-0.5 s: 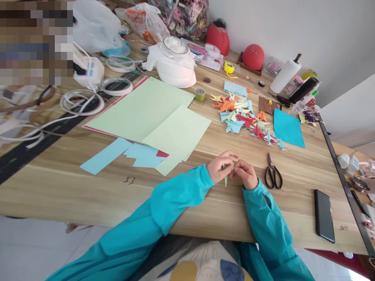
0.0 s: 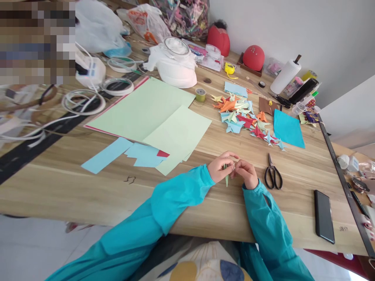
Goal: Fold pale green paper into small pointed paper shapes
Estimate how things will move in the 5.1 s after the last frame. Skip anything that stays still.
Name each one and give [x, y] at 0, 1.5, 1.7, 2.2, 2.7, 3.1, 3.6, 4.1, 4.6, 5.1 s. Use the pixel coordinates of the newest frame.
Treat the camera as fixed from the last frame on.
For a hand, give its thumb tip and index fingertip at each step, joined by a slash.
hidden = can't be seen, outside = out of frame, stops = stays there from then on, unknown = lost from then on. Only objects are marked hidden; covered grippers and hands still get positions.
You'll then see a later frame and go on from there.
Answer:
pale green folded paper shape: [228, 172] [234, 162] [237, 165] [238, 165] [238, 166] [237, 170] [237, 170] [238, 168] [237, 168] [238, 165]
left hand: [235, 166]/[232, 174] [234, 161]/[234, 159] [237, 164]/[235, 163] [236, 164]/[234, 163] [235, 163]/[234, 164] [237, 164]/[235, 168] [236, 162]/[234, 167] [235, 160]/[234, 157] [240, 175]/[243, 162] [240, 176]/[246, 164]
right hand: [235, 168]/[237, 172] [244, 161]/[243, 160] [247, 159]/[245, 158] [247, 156]/[243, 160] [248, 157]/[243, 161] [243, 159]/[240, 165] [244, 159]/[240, 164] [246, 158]/[241, 163] [244, 159]/[240, 165] [246, 157]/[242, 160]

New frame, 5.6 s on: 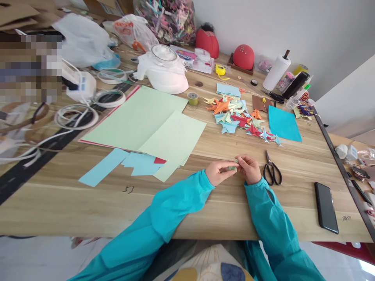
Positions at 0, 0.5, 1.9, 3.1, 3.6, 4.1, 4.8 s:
pale green folded paper shape: [233, 167] [227, 160] [225, 160] stops
left hand: [236, 172]/[240, 166] [231, 164]/[234, 157] [232, 163]/[233, 160] stops
right hand: [239, 157]/[236, 158] [232, 165]/[231, 161] [232, 164]/[231, 164] stops

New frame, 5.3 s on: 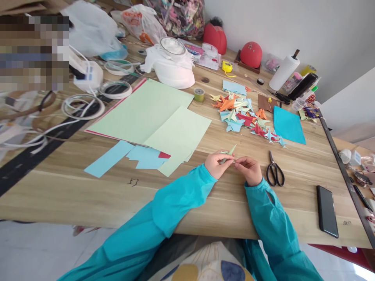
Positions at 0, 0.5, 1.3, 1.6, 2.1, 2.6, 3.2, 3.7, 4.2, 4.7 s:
right hand: [234, 164]/[236, 163] [234, 165]/[236, 163] [236, 163]/[236, 163] [236, 163]/[237, 162] [237, 163]/[238, 159] [237, 163]/[237, 160] [237, 163]/[237, 160] [237, 163]/[237, 160] [237, 162]/[241, 158] [236, 163]/[241, 155]

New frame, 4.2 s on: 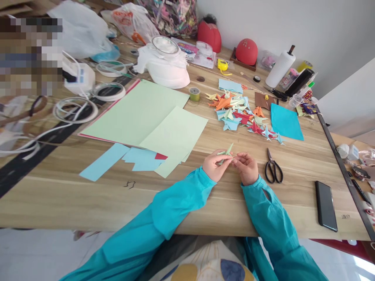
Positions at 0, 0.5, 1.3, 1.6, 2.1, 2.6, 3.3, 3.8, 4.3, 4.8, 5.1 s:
right hand: [234, 161]/[238, 156] [234, 161]/[238, 154] [234, 161]/[239, 154] [234, 161]/[235, 158] [233, 163]/[230, 162] [232, 163]/[230, 164] [230, 166]/[231, 167] [231, 166]/[231, 167] [231, 167]/[232, 169] stops

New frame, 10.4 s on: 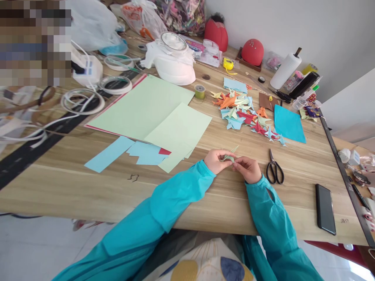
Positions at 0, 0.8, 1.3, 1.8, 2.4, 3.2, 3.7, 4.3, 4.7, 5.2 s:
pale green folded paper shape: [230, 157] [230, 156] [229, 157] [229, 155] [228, 154] [234, 150] [242, 149] [236, 155] stops
left hand: [233, 163]/[236, 157] [231, 161]/[235, 155] [234, 161]/[235, 156] [234, 162]/[235, 154] [234, 161]/[234, 152] [242, 168]/[235, 143] [235, 158]/[236, 141] [236, 158]/[237, 156] [236, 159]/[238, 158] [235, 159]/[236, 155]
right hand: [233, 165]/[233, 166] [234, 162]/[235, 163] [235, 162]/[235, 164] [236, 160]/[237, 162] [236, 162]/[236, 164] [234, 157]/[234, 154] [246, 154]/[243, 153] [240, 158]/[236, 156] stops

